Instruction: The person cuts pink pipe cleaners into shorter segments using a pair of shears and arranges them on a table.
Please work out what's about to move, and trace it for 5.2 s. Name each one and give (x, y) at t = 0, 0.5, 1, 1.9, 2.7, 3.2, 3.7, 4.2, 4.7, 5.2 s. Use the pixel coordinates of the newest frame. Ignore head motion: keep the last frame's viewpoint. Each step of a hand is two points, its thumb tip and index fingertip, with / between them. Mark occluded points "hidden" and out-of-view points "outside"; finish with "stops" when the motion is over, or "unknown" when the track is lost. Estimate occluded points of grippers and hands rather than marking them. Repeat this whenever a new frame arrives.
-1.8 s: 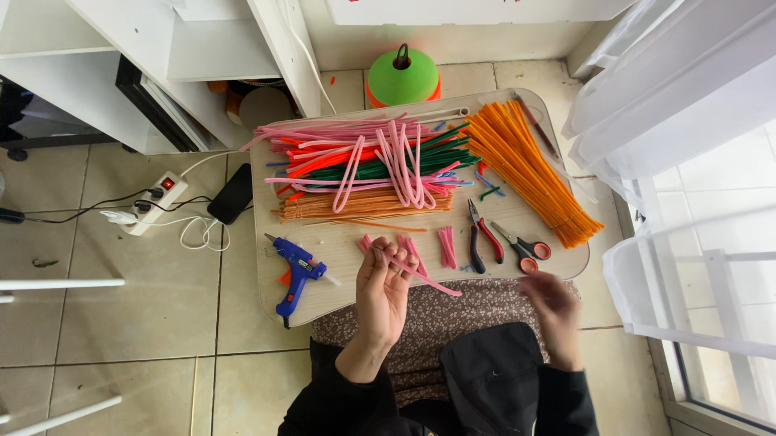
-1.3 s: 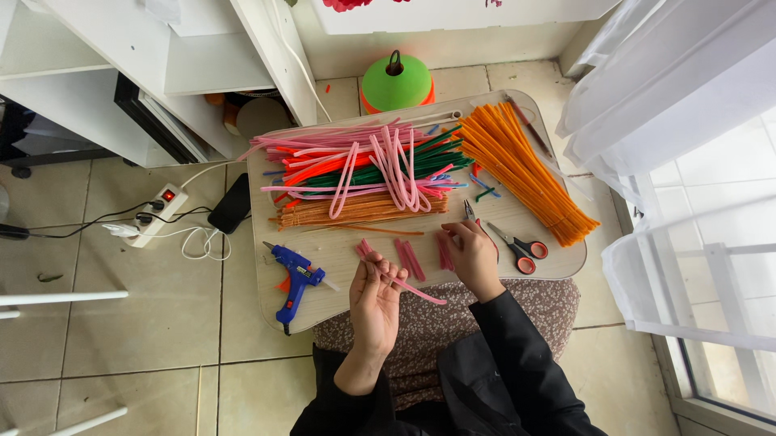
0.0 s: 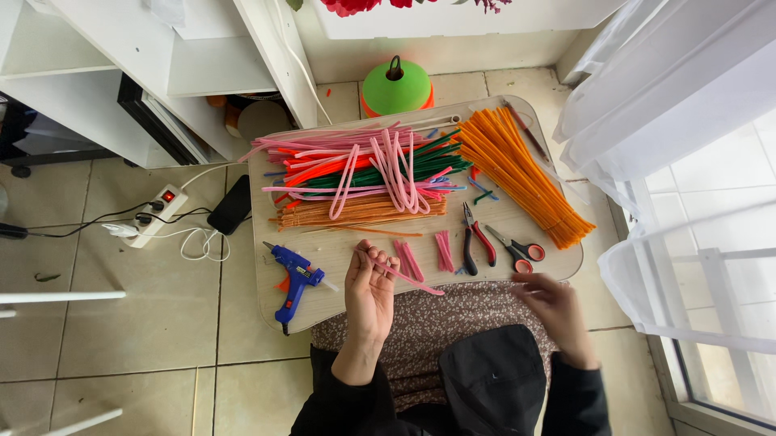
short pink pipe cleaner: (406, 279) (427, 277) (422, 275) (421, 269) (418, 260) (405, 258) (391, 261) (391, 278) (349, 283) (343, 276)
left hand: (365, 252)/(370, 244) (402, 254)/(415, 243) (418, 254)/(433, 242) (416, 251)/(431, 248) (417, 242)/(432, 233) (407, 245)/(419, 232) (382, 255)/(393, 239) (385, 275)/(395, 269) (329, 282)/(335, 273) (361, 290)/(353, 282)
right hand: (507, 289)/(510, 274) (449, 258)/(459, 256) (423, 259)/(424, 254) (438, 257)/(439, 253) (421, 274)/(422, 265) (407, 271)/(410, 259) (398, 271)/(398, 264) (411, 284)/(405, 277) (364, 293)/(363, 291) (364, 272)/(366, 259)

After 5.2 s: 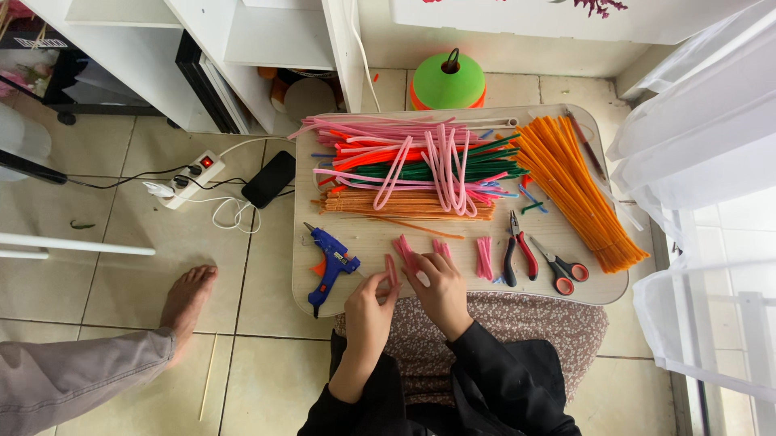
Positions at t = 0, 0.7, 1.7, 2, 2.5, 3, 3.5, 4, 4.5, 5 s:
pink pipe cleaner: hidden hidden (493, 77) (514, 185) (478, 254) (460, 260) (465, 259) (480, 260) (508, 232) (537, 275)
scissors with red and black handles: (560, 268) (560, 268) (560, 268) (560, 268) (560, 268) (560, 268) (560, 268) (558, 270) (492, 301) (514, 261)
left hand: (400, 286)/(393, 277) (345, 276)/(344, 271) (393, 274)/(405, 263) (431, 227)/(420, 185) (431, 215)/(444, 194) (459, 223)/(474, 204) (464, 224)/(479, 213) (494, 222)/(513, 218) (520, 202)/(536, 201) (558, 318)/(564, 328)
right hand: (406, 269)/(410, 256) (410, 116)/(405, 118) (453, 104)/(451, 94) (484, 189)/(493, 187) (519, 218)/(519, 212) (460, 253)/(462, 250) (474, 258)/(475, 252) (560, 286)/(571, 278) (482, 310)/(486, 315) (499, 279)/(501, 286)

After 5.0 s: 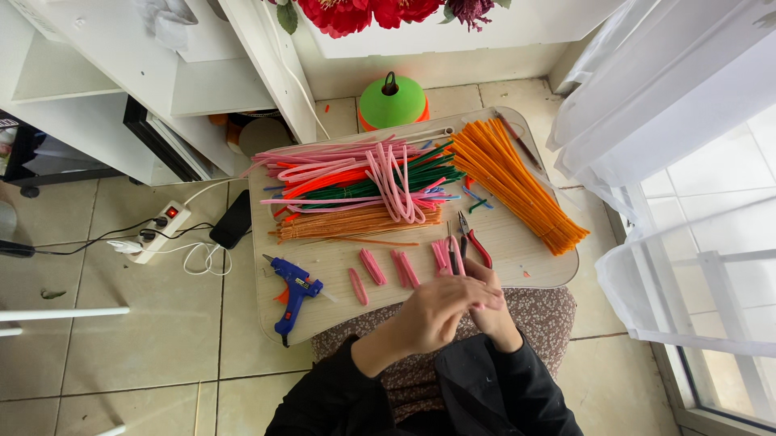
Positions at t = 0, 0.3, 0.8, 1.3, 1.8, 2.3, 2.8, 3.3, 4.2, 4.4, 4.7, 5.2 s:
pink pipe cleaner: (458, 264) (460, 277) (462, 283) (463, 286) (462, 284) (466, 286) (469, 287) (468, 293) (466, 293) (455, 309) (421, 252) (438, 268)
short pink pipe cleaner: hidden hidden hidden hidden hidden hidden hidden hidden hidden hidden (413, 258) (427, 295)
scissors with red and black handles: (453, 257) (455, 270) (454, 271) (456, 273) (455, 277) (463, 279) (467, 280) (464, 282) (462, 284) (477, 273) (518, 250) (516, 248)
left hand: (481, 300)/(490, 309) (473, 320)/(496, 324) (481, 329)/(505, 334) (473, 332)/(499, 346) (475, 328)/(499, 337) (475, 341)/(500, 345) (484, 339)/(502, 347) (483, 340)/(499, 358) (477, 342)/(494, 356) (453, 354)/(487, 349) (382, 215)/(387, 196) (417, 243)/(426, 229)
right hand: (439, 276)/(444, 282) (440, 282)/(451, 283) (447, 286)/(443, 281) (447, 290)/(456, 297) (462, 295)/(452, 301) (454, 291)/(461, 302) (463, 319)/(474, 279) (449, 292)/(459, 295) (445, 291)/(463, 300) (470, 282)/(480, 284) (524, 265)/(538, 254) (462, 277)/(458, 278)

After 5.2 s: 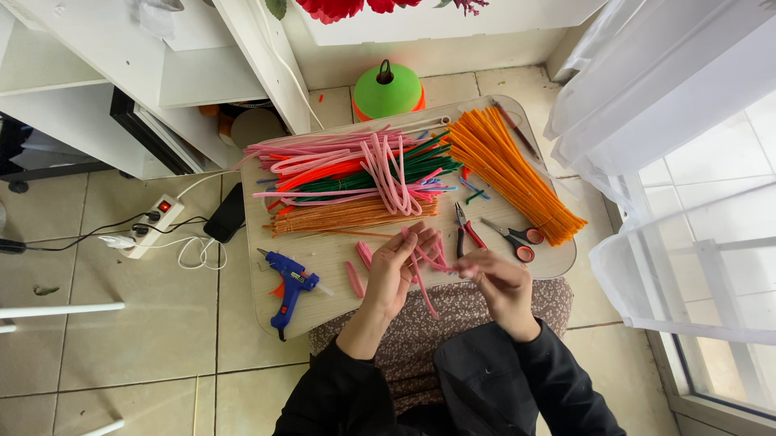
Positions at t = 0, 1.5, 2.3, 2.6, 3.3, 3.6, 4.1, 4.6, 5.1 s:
pink pipe cleaner: (434, 262) (429, 271) (411, 264) (402, 264) (379, 270) (391, 275) (345, 276) stops
short pink pipe cleaner: (423, 288) (409, 311) (402, 298) (408, 297) (368, 318) (352, 327) (318, 323) (374, 283) (392, 270)
left hand: (413, 236)/(422, 221) (439, 258)/(445, 263) (414, 249)/(420, 250) (399, 249)/(408, 241) (375, 278)/(378, 261) (333, 319)/(331, 300) (305, 322)/(308, 305) (339, 265)/(344, 246) (385, 267)/(399, 253)
right hand: (459, 270)/(454, 271) (438, 257)/(437, 253) (426, 242)/(426, 240) (405, 279)/(408, 261) (385, 288)/(380, 279) (398, 290)/(399, 286) (350, 291)/(353, 288) (391, 290)/(389, 285) (395, 275)/(394, 270)

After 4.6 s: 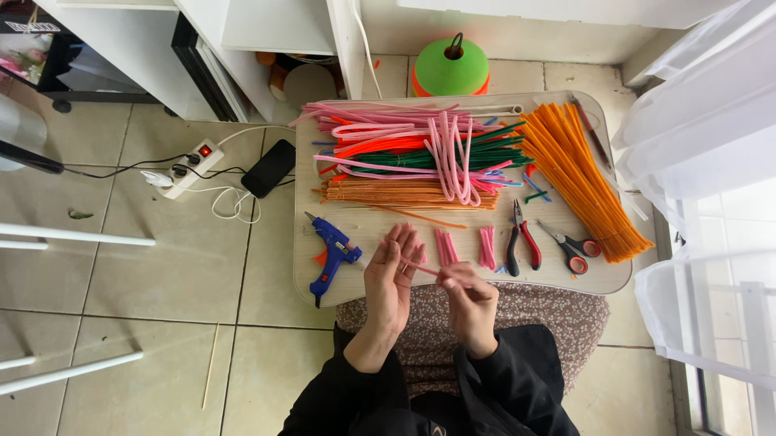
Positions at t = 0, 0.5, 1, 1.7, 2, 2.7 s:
short pink pipe cleaner: (427, 270) (451, 260) (455, 258) (444, 265) (439, 265) (445, 312)
left hand: (395, 245)/(400, 226) (442, 255)/(457, 243) (446, 254)/(463, 247) (440, 251)/(452, 236) (438, 254)/(450, 241) (435, 317)/(438, 308)
right hand: (442, 279)/(441, 275) (453, 266)/(454, 261) (450, 269)/(451, 267) (439, 273)/(443, 258) (436, 277)/(440, 266) (459, 318)/(451, 313)

